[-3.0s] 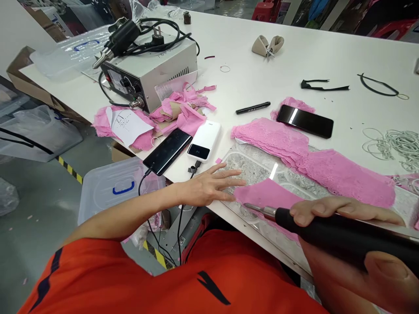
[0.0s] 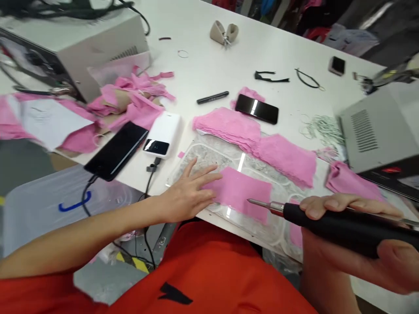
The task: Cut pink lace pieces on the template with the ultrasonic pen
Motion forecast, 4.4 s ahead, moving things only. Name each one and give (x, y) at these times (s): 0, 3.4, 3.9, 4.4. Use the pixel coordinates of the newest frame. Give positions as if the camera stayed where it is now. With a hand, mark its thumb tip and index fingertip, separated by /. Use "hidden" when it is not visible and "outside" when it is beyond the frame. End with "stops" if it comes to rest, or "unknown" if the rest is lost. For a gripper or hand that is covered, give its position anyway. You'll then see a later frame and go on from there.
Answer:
black ultrasonic pen: (344, 229) (253, 213) (253, 211) (295, 202)
left hand: (212, 199)/(212, 201) (185, 187)/(208, 192) (185, 187)/(209, 192) (185, 186)/(208, 187)
right hand: (386, 245)/(359, 212) (272, 221)/(262, 200) (267, 217)/(257, 194) (311, 202)/(300, 184)

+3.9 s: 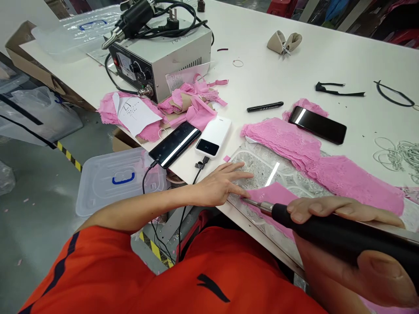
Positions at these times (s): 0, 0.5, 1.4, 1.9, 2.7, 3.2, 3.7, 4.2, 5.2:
black ultrasonic pen: (337, 234) (404, 241) outside outside outside outside outside outside outside
left hand: (225, 187)/(249, 199) (226, 186)/(250, 193) (262, 205)/(271, 199) (260, 205)/(270, 199) (314, 227)/(313, 220) (310, 228)/(318, 224) (306, 227)/(319, 225) (308, 230)/(322, 227) (307, 242)/(317, 233)
right hand: (364, 246)/(343, 216) outside/(417, 220) outside/(418, 192) outside/(417, 192) outside outside outside outside outside

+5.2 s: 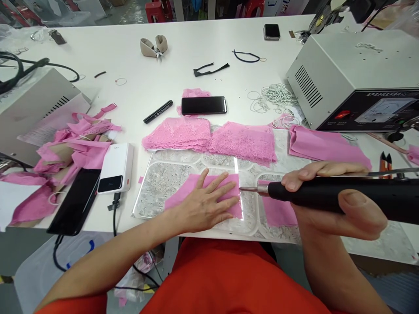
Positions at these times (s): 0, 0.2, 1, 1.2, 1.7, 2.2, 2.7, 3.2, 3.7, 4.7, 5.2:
black ultrasonic pen: (337, 195) (337, 195) (345, 216) (344, 216) (339, 206) (295, 179) (284, 177) (263, 174) (246, 174) (211, 181) (200, 187)
left hand: (230, 214)/(237, 200) (231, 215)/(237, 200) (228, 225)/(236, 210) (228, 227)/(236, 210) (219, 222)/(225, 204) (187, 208)/(194, 192) (188, 209)/(194, 194) (181, 214)/(189, 200) (177, 222)/(185, 205) (170, 236)/(178, 216) (165, 242)/(172, 223)
right hand: (343, 194)/(326, 176) (340, 195)/(325, 177) (362, 220)/(336, 196) (362, 220)/(332, 196) (357, 210)/(340, 186) (289, 173)/(281, 162) (285, 174)/(276, 168) (263, 173)/(254, 160) (253, 172)/(243, 158) (217, 177)/(207, 167) (204, 183)/(196, 176)

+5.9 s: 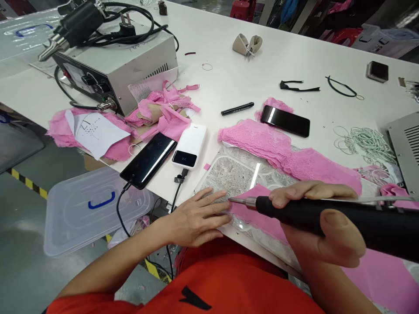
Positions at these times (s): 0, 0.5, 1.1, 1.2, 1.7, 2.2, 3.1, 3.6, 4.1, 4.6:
black ultrasonic pen: (327, 219) outside outside outside outside outside outside outside outside outside
left hand: (221, 234)/(231, 220) (239, 227)/(260, 226) (333, 261)/(341, 252) (332, 261)/(341, 251) (348, 268)/(350, 255) (347, 268)/(353, 259) (343, 270)/(361, 272) (327, 251)/(340, 268) (329, 249)/(342, 256) (330, 251)/(343, 249)

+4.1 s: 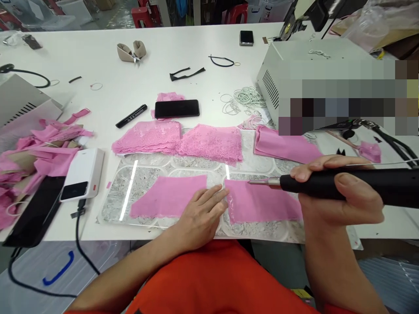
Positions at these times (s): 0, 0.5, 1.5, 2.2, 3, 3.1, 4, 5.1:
black ultrasonic pen: (340, 185) (341, 184) (381, 193) (403, 198) outside outside outside outside
left hand: (216, 209)/(227, 209) (222, 209)/(231, 202) (221, 207)/(232, 200) (220, 207)/(232, 198) (222, 207)/(234, 198) (222, 207)/(233, 198) (222, 206)/(236, 197) (227, 210)/(240, 204)
right hand: (332, 182)/(327, 169) (318, 178)/(314, 169) (349, 181)/(346, 172) (379, 187)/(375, 175) (417, 204)/(413, 193) (413, 202)/(409, 191) outside outside

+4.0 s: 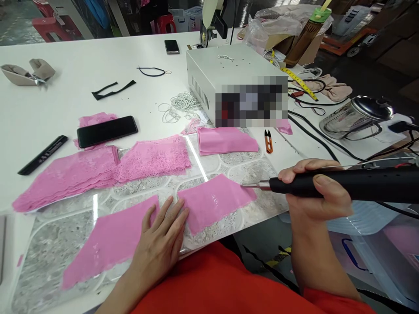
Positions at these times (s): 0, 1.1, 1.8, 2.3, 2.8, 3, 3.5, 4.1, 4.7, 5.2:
black ultrasonic pen: (337, 185) (349, 197) (267, 200) stops
pink lace piece: (213, 201) (213, 201) (216, 214) (127, 251) (129, 249) (122, 253) (96, 267) (34, 194) (22, 202) (22, 202)
pink lace piece: (154, 156) (154, 156) (154, 156) (154, 156) (154, 156) (154, 156) (154, 156) (154, 156) (154, 156) (151, 165)
left hand: (180, 225)/(190, 210) (184, 228)/(194, 217) (228, 188)/(231, 189) (79, 267)/(85, 264) (83, 280)/(87, 277) (79, 281)/(80, 273) (68, 280)/(80, 277) (12, 199)/(23, 200) (105, 195)/(108, 191) (116, 168)/(126, 173)
right hand: (314, 180)/(309, 171) (347, 194)/(344, 181) unknown

